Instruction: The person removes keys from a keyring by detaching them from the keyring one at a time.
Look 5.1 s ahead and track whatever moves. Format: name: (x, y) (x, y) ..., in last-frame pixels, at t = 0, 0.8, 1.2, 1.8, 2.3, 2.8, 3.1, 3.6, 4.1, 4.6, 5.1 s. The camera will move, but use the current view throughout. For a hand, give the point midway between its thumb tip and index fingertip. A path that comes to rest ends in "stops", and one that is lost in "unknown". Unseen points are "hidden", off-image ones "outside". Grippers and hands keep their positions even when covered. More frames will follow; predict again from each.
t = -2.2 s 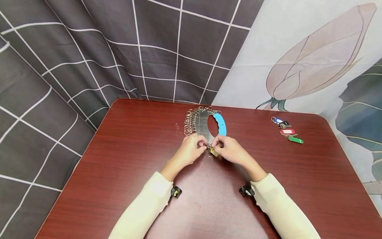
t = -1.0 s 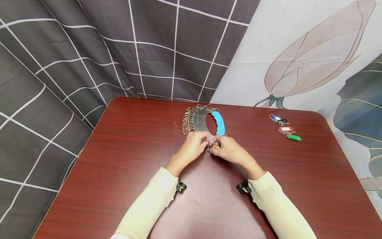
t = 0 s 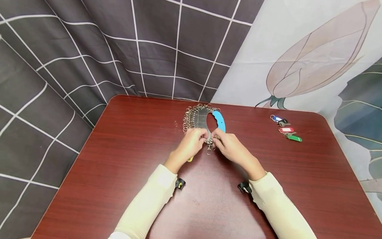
left hand: (208, 140) (210, 141) (209, 144) (209, 144) (208, 147) (211, 145) (211, 147) (210, 146) (210, 146) (210, 147) (208, 149)

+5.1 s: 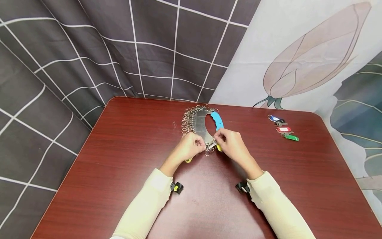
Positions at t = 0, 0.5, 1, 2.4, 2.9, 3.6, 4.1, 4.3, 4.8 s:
key with yellow tag: (217, 146) (223, 130) (251, 124) (312, 142) (296, 144) stops
key with yellow tag: (189, 160) (189, 160) (189, 160) (189, 160) (189, 160) (189, 160) (191, 159) (192, 158) (196, 155)
left hand: (206, 149) (203, 155) (203, 156) (182, 151) (185, 154) (195, 152) (197, 153) (198, 150) (201, 146)
right hand: (217, 138) (231, 127) (259, 117) (321, 138) (298, 141) (267, 141) (218, 147) (210, 145) (203, 148)

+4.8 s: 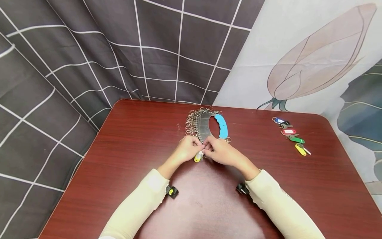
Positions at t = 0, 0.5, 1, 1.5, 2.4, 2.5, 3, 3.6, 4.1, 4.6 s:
key with yellow tag: (199, 157) (204, 156) (210, 153) (211, 151) stops
left hand: (204, 148) (208, 145) (210, 147) (213, 149) (211, 144) (211, 143) (211, 145) (208, 148) (210, 150) (206, 151)
right hand: (207, 150) (208, 147) (212, 146) (214, 145) (216, 146) (216, 146) (215, 144) (214, 147) (213, 147) (213, 150)

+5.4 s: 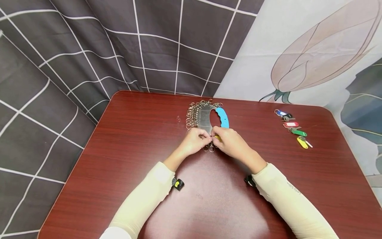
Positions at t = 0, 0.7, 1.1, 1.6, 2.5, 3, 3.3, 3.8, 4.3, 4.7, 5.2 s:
key with yellow tag: (215, 139) (217, 140) (215, 149) (211, 151) (213, 149) (213, 150) (212, 150) (213, 150) (208, 149) (204, 147) (205, 147)

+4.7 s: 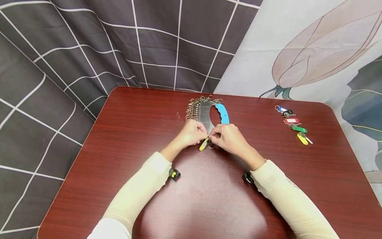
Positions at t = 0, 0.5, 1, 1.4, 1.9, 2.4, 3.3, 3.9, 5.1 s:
key with yellow tag: (204, 144) (205, 143) (204, 142) (206, 143) (207, 142) (206, 143) (210, 136) (251, 118) (301, 142)
left hand: (209, 136) (207, 139) (210, 136) (209, 136) (209, 138) (210, 138) (209, 139) (208, 147) (190, 149)
right hand: (214, 138) (217, 136) (215, 136) (215, 136) (216, 135) (217, 135) (219, 132) (262, 114) (306, 138)

